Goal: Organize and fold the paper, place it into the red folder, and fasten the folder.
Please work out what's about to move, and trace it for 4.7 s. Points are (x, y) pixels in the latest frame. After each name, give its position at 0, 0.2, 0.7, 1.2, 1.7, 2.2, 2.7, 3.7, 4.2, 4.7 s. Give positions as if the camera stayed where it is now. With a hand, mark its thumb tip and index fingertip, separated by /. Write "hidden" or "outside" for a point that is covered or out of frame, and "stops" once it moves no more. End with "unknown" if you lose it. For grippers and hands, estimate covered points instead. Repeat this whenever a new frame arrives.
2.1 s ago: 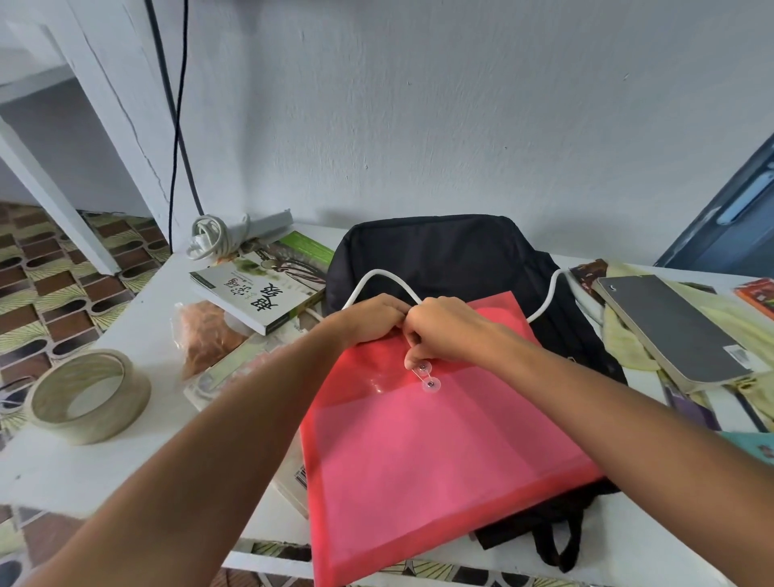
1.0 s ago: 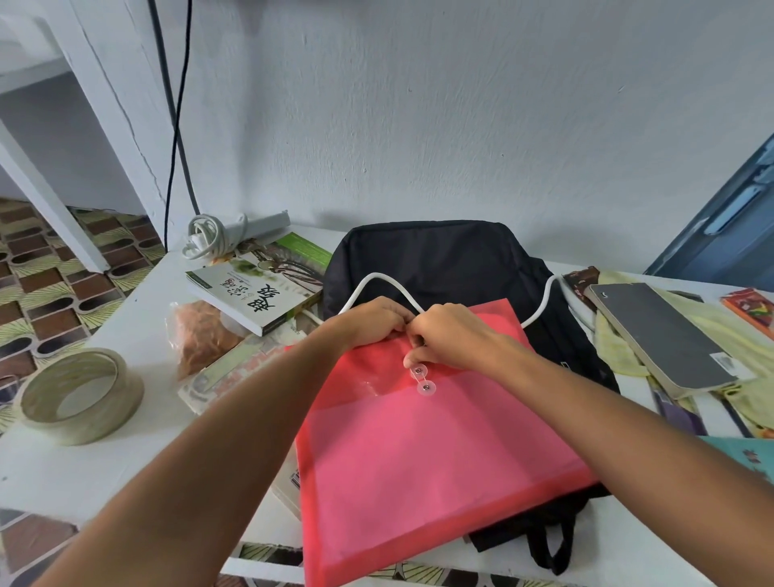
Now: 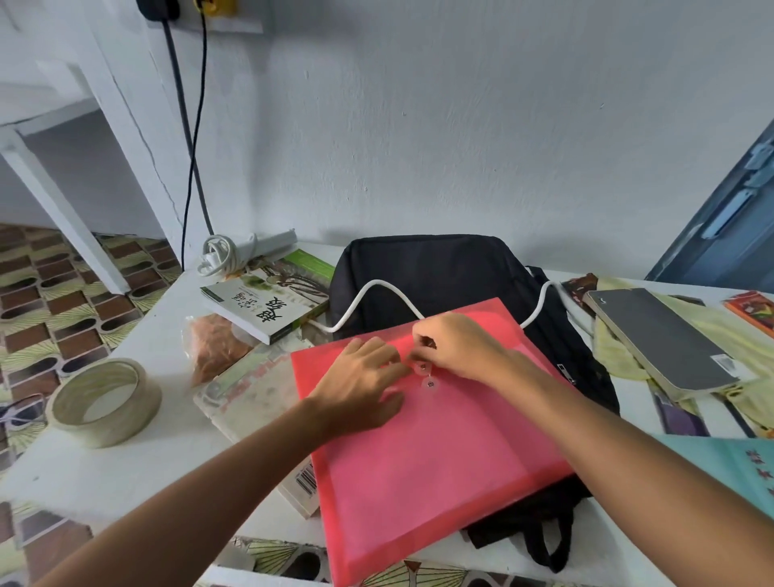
left hand: (397, 391)/(404, 372) (396, 394)/(399, 378) (398, 389)/(399, 377) (390, 395)/(413, 380) (387, 395)/(413, 379) (387, 396)/(412, 378) (388, 397)/(411, 380) (396, 401)/(391, 385) (392, 404)/(413, 387) (391, 404)/(416, 385)
right hand: (410, 352)/(429, 354) (428, 354)/(433, 363) (420, 359)/(419, 364) (407, 362)/(409, 364) (419, 348)/(410, 354) (424, 345)/(416, 338) (447, 362)/(445, 373) (407, 359)/(417, 361) (407, 359)/(411, 359) (420, 350)/(423, 349)

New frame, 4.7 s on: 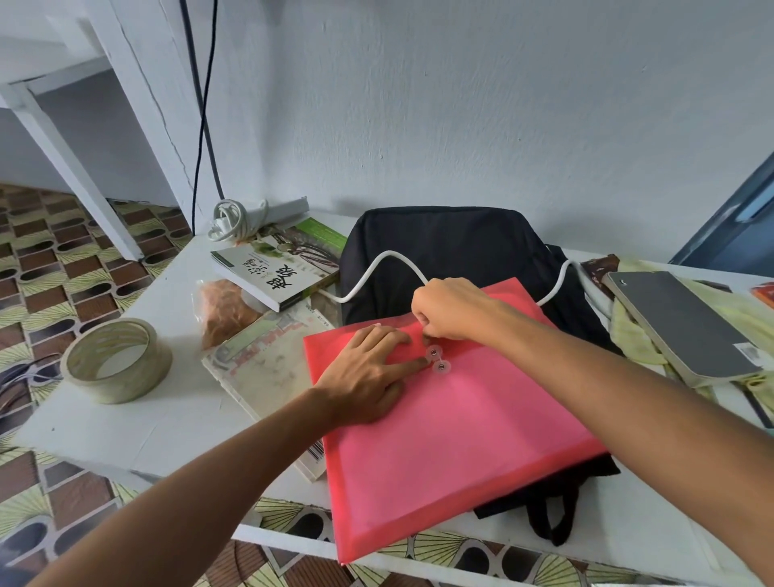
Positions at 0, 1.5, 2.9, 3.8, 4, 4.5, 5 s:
left hand: (399, 376)/(425, 358) (400, 375)/(428, 358) (401, 379)/(430, 361) (407, 376)/(391, 365) (407, 374)/(391, 370) (409, 375)/(410, 362) (407, 377)/(406, 361)
right hand: (431, 324)/(434, 323) (439, 326)/(439, 318) (471, 359)/(469, 375) (413, 340)/(407, 353) (405, 342)/(396, 353) (416, 331)/(410, 342) (451, 344)/(454, 351)

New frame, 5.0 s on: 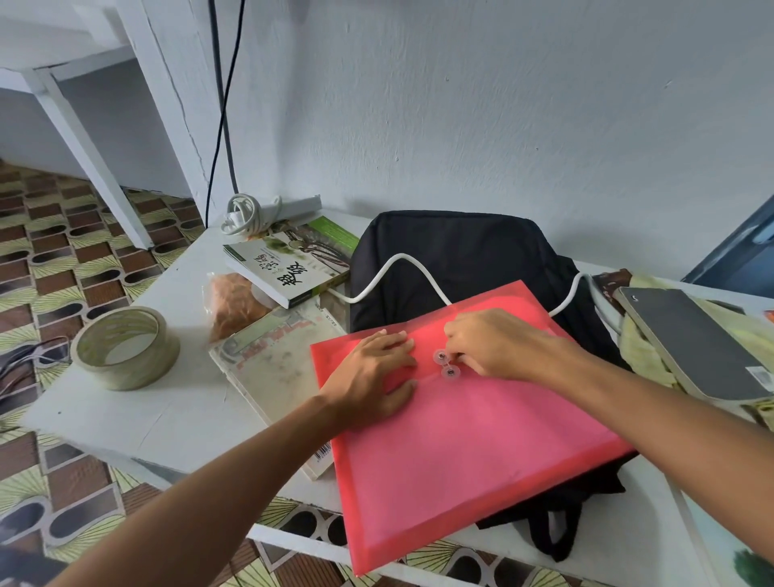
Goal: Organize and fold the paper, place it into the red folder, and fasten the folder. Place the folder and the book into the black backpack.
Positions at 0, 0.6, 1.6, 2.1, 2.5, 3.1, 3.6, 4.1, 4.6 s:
red plastic folder: (457, 411) (459, 410) (458, 411) (458, 412) (469, 400) (563, 362) (620, 386) (685, 415) (608, 495)
black backpack: (463, 260) (463, 260) (463, 260) (463, 260) (463, 260) (463, 260) (463, 260) (463, 348) (448, 314)
left hand: (413, 381)/(413, 364) (413, 379)/(414, 365) (413, 374)/(414, 365) (428, 358)/(428, 317) (441, 306)/(452, 300) (553, 302)/(566, 272) (482, 431)/(475, 411) (548, 482)/(527, 463) (502, 271)/(505, 286)
right hand: (459, 351)/(461, 358) (440, 356)/(441, 358) (452, 340)/(460, 351) (484, 347)/(481, 355) (541, 334)/(555, 289) (643, 409)/(649, 382) (660, 470)/(673, 454) (717, 544)/(731, 518) outside

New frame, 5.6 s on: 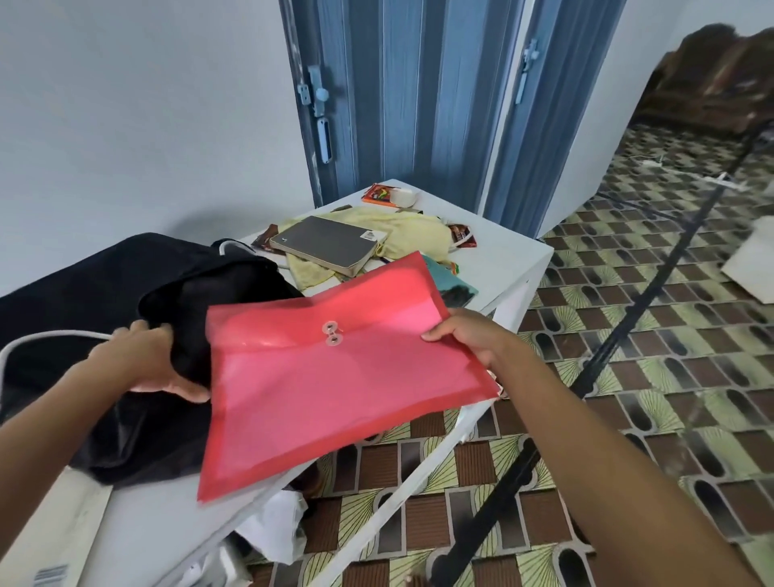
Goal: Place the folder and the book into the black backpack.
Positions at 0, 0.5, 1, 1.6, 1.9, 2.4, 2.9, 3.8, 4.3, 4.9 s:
red plastic folder: (339, 369) (347, 370) (363, 365) (332, 333) (330, 330) (304, 325) (226, 338) (195, 392) hidden hidden
black backpack: (151, 333) (120, 355) (153, 367) (133, 354) (118, 346) (130, 355) (133, 351) (145, 359) (182, 346) (182, 346)
left hand: (219, 401)/(168, 345) (198, 342)/(192, 325) (179, 330)/(192, 276) (158, 344)/(180, 343) (188, 370)/(201, 343) (146, 327)/(185, 300) (148, 315)/(189, 286) (160, 287)/(155, 256) (219, 405)/(217, 358) (217, 403)/(206, 368)
right hand: (421, 342)/(412, 328) (428, 337)/(421, 326) (443, 322)/(435, 313) (408, 294)/(414, 286) (409, 298)/(412, 290) (383, 295)/(382, 278) (283, 343)/(272, 321) (215, 364)/(236, 376) (216, 318)/(219, 319) (262, 360)/(256, 352)

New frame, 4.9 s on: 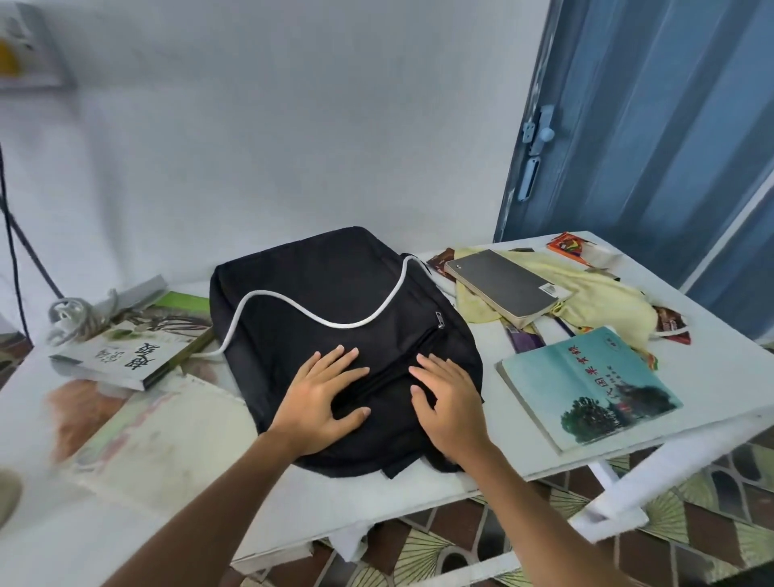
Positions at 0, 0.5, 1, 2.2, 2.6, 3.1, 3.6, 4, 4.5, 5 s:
black backpack: (345, 343) (345, 343) (345, 343) (345, 343) (345, 343) (372, 346) (379, 345) (393, 312) (356, 292) (379, 313)
green and white book: (143, 340) (143, 340) (143, 340) (150, 323) (152, 323) (80, 290) (216, 300) (284, 369) (371, 376) (338, 349)
left hand: (368, 405)/(366, 367) (394, 388)/(370, 387) (393, 390)/(378, 373) (133, 338)/(122, 355) (135, 340)/(133, 342) (50, 326)/(32, 309) (193, 384)/(147, 335) (208, 464)/(212, 393) (311, 428)/(302, 379) (345, 369)/(320, 348)
right hand: (416, 383)/(410, 370) (433, 396)/(421, 392) (424, 371)/(416, 377) (352, 384)/(344, 379) (353, 390)/(338, 370) (377, 418)/(376, 396) (398, 375)/(403, 356) (322, 223)/(321, 224) (304, 201)/(303, 204) (311, 236)/(308, 237)

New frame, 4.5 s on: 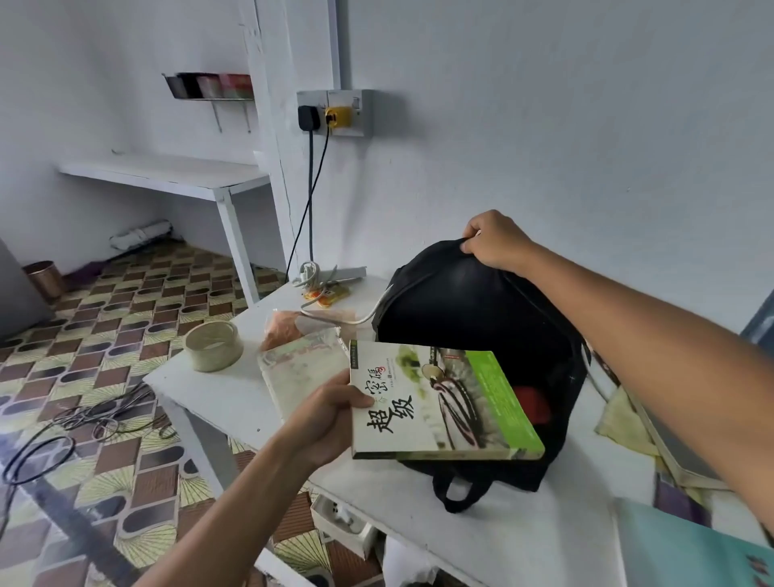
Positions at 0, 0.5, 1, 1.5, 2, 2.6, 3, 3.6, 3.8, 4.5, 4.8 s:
black backpack: (484, 339) (490, 365) (476, 386) (476, 391) (474, 392) (462, 392) (465, 389) stops
green and white book: (438, 403) (426, 368) (464, 365) (473, 363) (482, 362) hidden hidden hidden hidden hidden hidden
cream book with barcode: (305, 369) (305, 369) (305, 369) (305, 369) (305, 369) (317, 383) (326, 380) (309, 338) (292, 330) (351, 394) (354, 397)
left hand: (375, 412)/(394, 377) (424, 387)/(420, 364) (467, 358)/(455, 359) (474, 345)/(479, 346) (486, 384)/(484, 374) (310, 379)/(280, 362) (317, 376)/(308, 370) (280, 324)/(277, 302) (256, 315)/(253, 298) (318, 376)/(323, 364) (329, 373)/(327, 353)
right hand: (466, 245)/(466, 248) (452, 272)/(449, 273) (438, 301)/(436, 299) (446, 287)/(439, 290) (463, 281)/(456, 285) (442, 310)/(438, 318) (452, 307)/(449, 310) (458, 299)/(452, 303) (457, 299)/(451, 302) (454, 303)/(452, 308) (459, 302)/(455, 307)

